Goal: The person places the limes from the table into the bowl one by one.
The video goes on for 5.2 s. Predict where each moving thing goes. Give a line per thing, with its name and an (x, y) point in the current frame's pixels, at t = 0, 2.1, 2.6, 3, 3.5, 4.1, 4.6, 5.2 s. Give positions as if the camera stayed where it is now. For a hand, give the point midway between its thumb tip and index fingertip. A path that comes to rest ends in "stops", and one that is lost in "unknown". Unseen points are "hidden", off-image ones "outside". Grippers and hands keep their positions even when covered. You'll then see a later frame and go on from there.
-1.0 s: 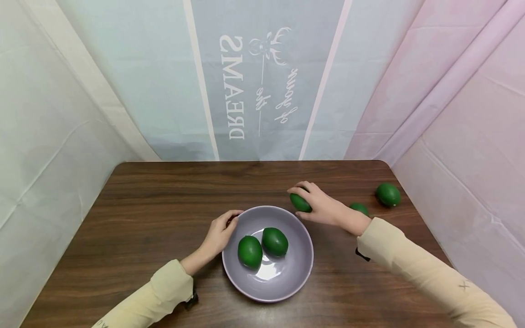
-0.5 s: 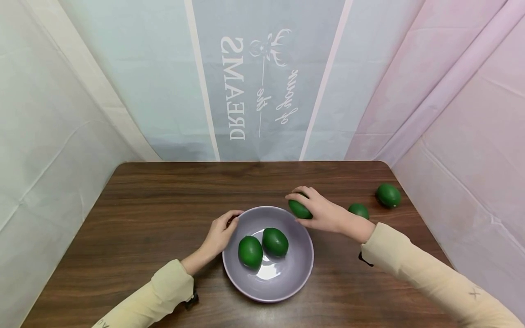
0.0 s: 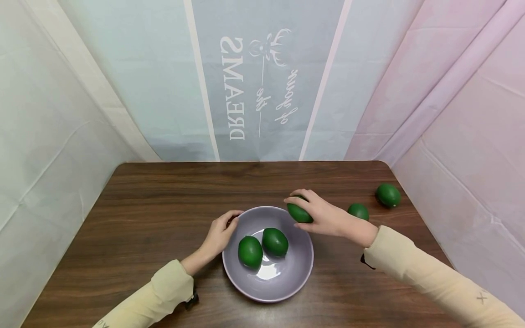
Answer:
green lime: (300, 210) (283, 241) (280, 250) (277, 259) (276, 265) stops
right hand: (294, 215) (276, 250) (273, 261) (271, 270) (269, 276) (271, 283) (272, 278) (276, 264)

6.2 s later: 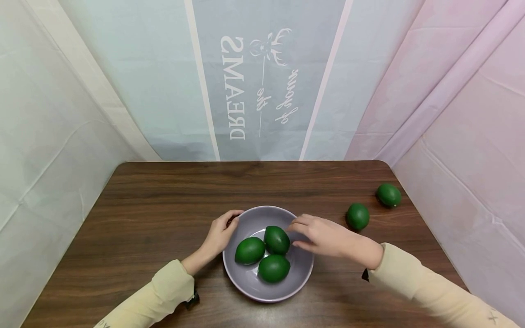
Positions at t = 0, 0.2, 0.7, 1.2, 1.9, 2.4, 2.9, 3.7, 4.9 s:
right hand: (295, 241) (298, 238) (306, 228) (313, 223) (324, 216) (333, 211) (341, 208) (351, 206) (358, 209)

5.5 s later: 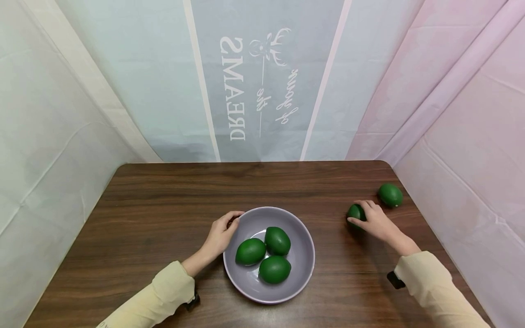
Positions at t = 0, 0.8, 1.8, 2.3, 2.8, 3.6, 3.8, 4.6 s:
green lime: (357, 217) (356, 213) (356, 213) (353, 212) (349, 210) (340, 210) (338, 209) (330, 209)
right hand: (358, 211) (354, 210) (355, 210) (352, 209) (347, 208) (336, 209) (334, 209) (325, 211)

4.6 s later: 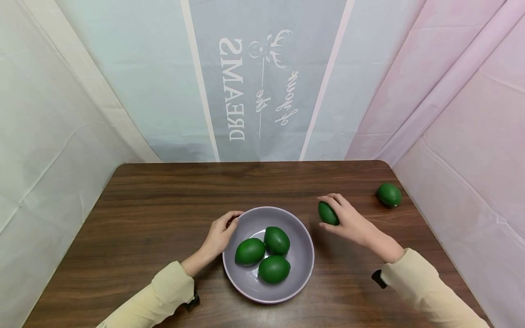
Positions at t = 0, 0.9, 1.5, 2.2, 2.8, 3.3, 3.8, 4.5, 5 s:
green lime: (329, 213) (321, 223) (317, 223) (312, 232) (308, 240) (306, 243) (302, 244) (299, 250) (296, 253)
right hand: (324, 213) (315, 221) (311, 224) (305, 233) (301, 241) (298, 245) (296, 247) (293, 251) (291, 255)

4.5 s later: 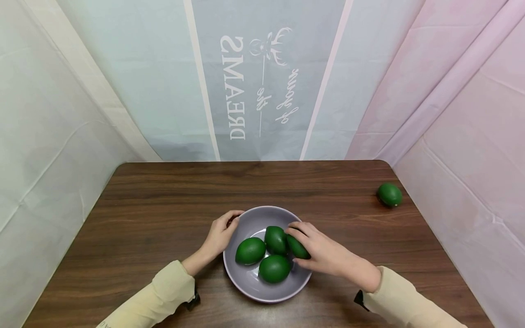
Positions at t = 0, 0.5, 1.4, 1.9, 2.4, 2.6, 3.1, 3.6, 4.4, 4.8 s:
green lime: (299, 245) (297, 248) (287, 251) stops
right hand: (293, 248) (291, 252) (289, 250) (293, 245) (300, 237) (303, 234) (310, 229) (317, 226) (326, 222) (330, 221)

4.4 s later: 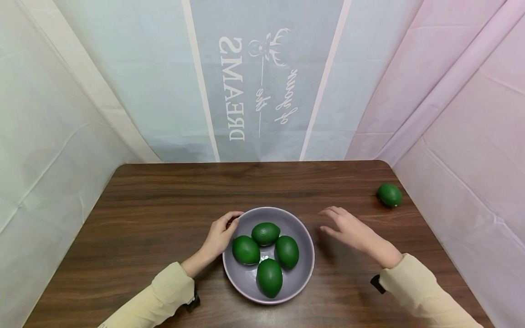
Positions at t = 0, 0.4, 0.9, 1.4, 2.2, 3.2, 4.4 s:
right hand: (325, 222) (329, 221) (338, 218) (348, 216) (358, 212) (372, 206) (395, 191)

